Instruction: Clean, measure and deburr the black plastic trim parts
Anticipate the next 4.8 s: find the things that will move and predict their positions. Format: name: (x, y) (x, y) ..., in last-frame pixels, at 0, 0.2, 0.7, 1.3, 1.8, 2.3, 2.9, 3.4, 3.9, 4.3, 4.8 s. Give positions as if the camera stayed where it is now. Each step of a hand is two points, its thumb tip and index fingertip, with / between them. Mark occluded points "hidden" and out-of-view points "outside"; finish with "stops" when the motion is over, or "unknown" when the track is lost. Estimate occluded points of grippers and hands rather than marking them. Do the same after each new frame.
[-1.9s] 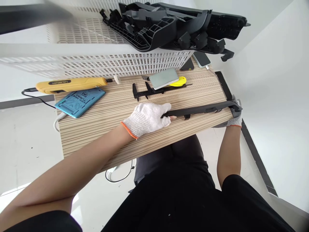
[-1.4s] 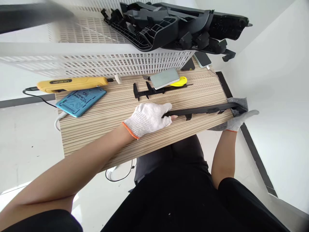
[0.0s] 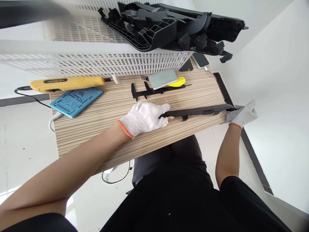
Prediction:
long black plastic trim strip: (199, 111) (199, 110) (199, 110) (198, 108) (189, 107) (197, 105) (197, 104) (193, 106) (184, 108) (189, 106) (186, 106)
grey cleaning cloth: (234, 115) (233, 114) (227, 116) (221, 117) (217, 111) (225, 110) (219, 111) (221, 110) (199, 119) (206, 117) (213, 113)
left hand: (171, 117)/(163, 115) (171, 117)/(163, 115) (171, 117)/(163, 115) (171, 118)/(162, 111) (171, 113)/(160, 108) (171, 114)/(160, 109) stops

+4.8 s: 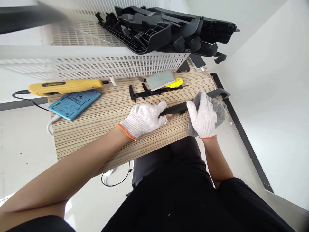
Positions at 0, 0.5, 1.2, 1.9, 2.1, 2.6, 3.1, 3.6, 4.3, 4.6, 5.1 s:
long black plastic trim strip: (184, 106) (183, 105) (180, 105) (179, 110) (183, 109) (195, 105) (186, 108) (218, 96) (194, 102) (194, 102) (184, 106)
grey cleaning cloth: (211, 113) (197, 112) (191, 119) (200, 114) (203, 113) (217, 104) (206, 111) (198, 117) (212, 107) (214, 103) (207, 109)
right hand: (188, 104)/(202, 91) (185, 104)/(204, 87) (186, 97)/(201, 90) (183, 99)/(197, 92) (190, 94)/(202, 87) (222, 80)/(228, 84) (190, 96)/(196, 86) (169, 114)/(174, 94) (206, 85)/(210, 81) (211, 82)/(216, 79) (187, 99)/(191, 84)

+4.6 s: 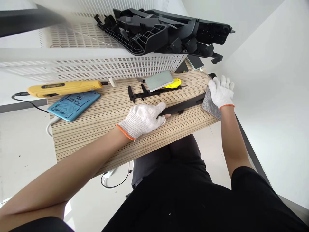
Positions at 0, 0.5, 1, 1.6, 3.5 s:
long black plastic trim strip: (192, 102) (182, 106) (209, 94) (191, 102) (190, 102)
grey cleaning cloth: (212, 103) (206, 109) (194, 115) (211, 105) (209, 104)
right hand: (209, 82)/(214, 79) (185, 99)/(189, 84) (160, 120)/(161, 95) (199, 84)/(206, 78) (205, 83)/(207, 77)

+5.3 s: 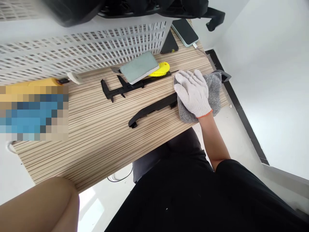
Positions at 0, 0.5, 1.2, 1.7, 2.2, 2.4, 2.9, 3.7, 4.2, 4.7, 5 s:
long black plastic trim strip: (169, 101) (169, 101) (166, 110) (187, 105) (179, 115) (174, 114) (171, 117) (170, 117) (172, 118) (175, 119) (176, 119)
grey cleaning cloth: (203, 97) (206, 101) (192, 111) (180, 47) stops
black caliper: (131, 87) (131, 87) (131, 87) (131, 87) (138, 83) (145, 95) (162, 85) (162, 94) (163, 99) (159, 105) (159, 104)
right hand: (175, 85)/(174, 75) (175, 87)/(173, 86) (190, 100)/(183, 100) (179, 65)/(177, 62) (160, 80)/(161, 78) (167, 91)/(167, 88) (178, 87)/(179, 81) (183, 99)/(181, 97) (186, 103)/(180, 98) (182, 106)/(172, 100) (182, 105)/(170, 97)

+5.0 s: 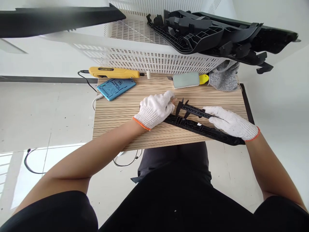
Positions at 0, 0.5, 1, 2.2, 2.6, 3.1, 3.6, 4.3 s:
long black plastic trim strip: (199, 129) (200, 129) (200, 128) (194, 125) stops
black caliper: (195, 111) (194, 110) (195, 109) (229, 119) (228, 124) (227, 125) (227, 125) (189, 98)
right hand: (210, 119)/(201, 110) (210, 118)/(200, 108) (210, 117)/(200, 106) (235, 126)/(246, 130) (236, 132)/(243, 134) (235, 132)/(243, 136) (236, 132)/(244, 137) (198, 102)/(198, 90)

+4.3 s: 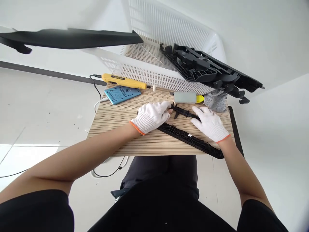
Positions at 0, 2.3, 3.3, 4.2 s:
long black plastic trim strip: (187, 139) hidden (117, 27) (113, 39)
right hand: (194, 118)/(195, 108) (187, 144)/(188, 137) (188, 139)/(185, 138) (186, 142)/(182, 140)

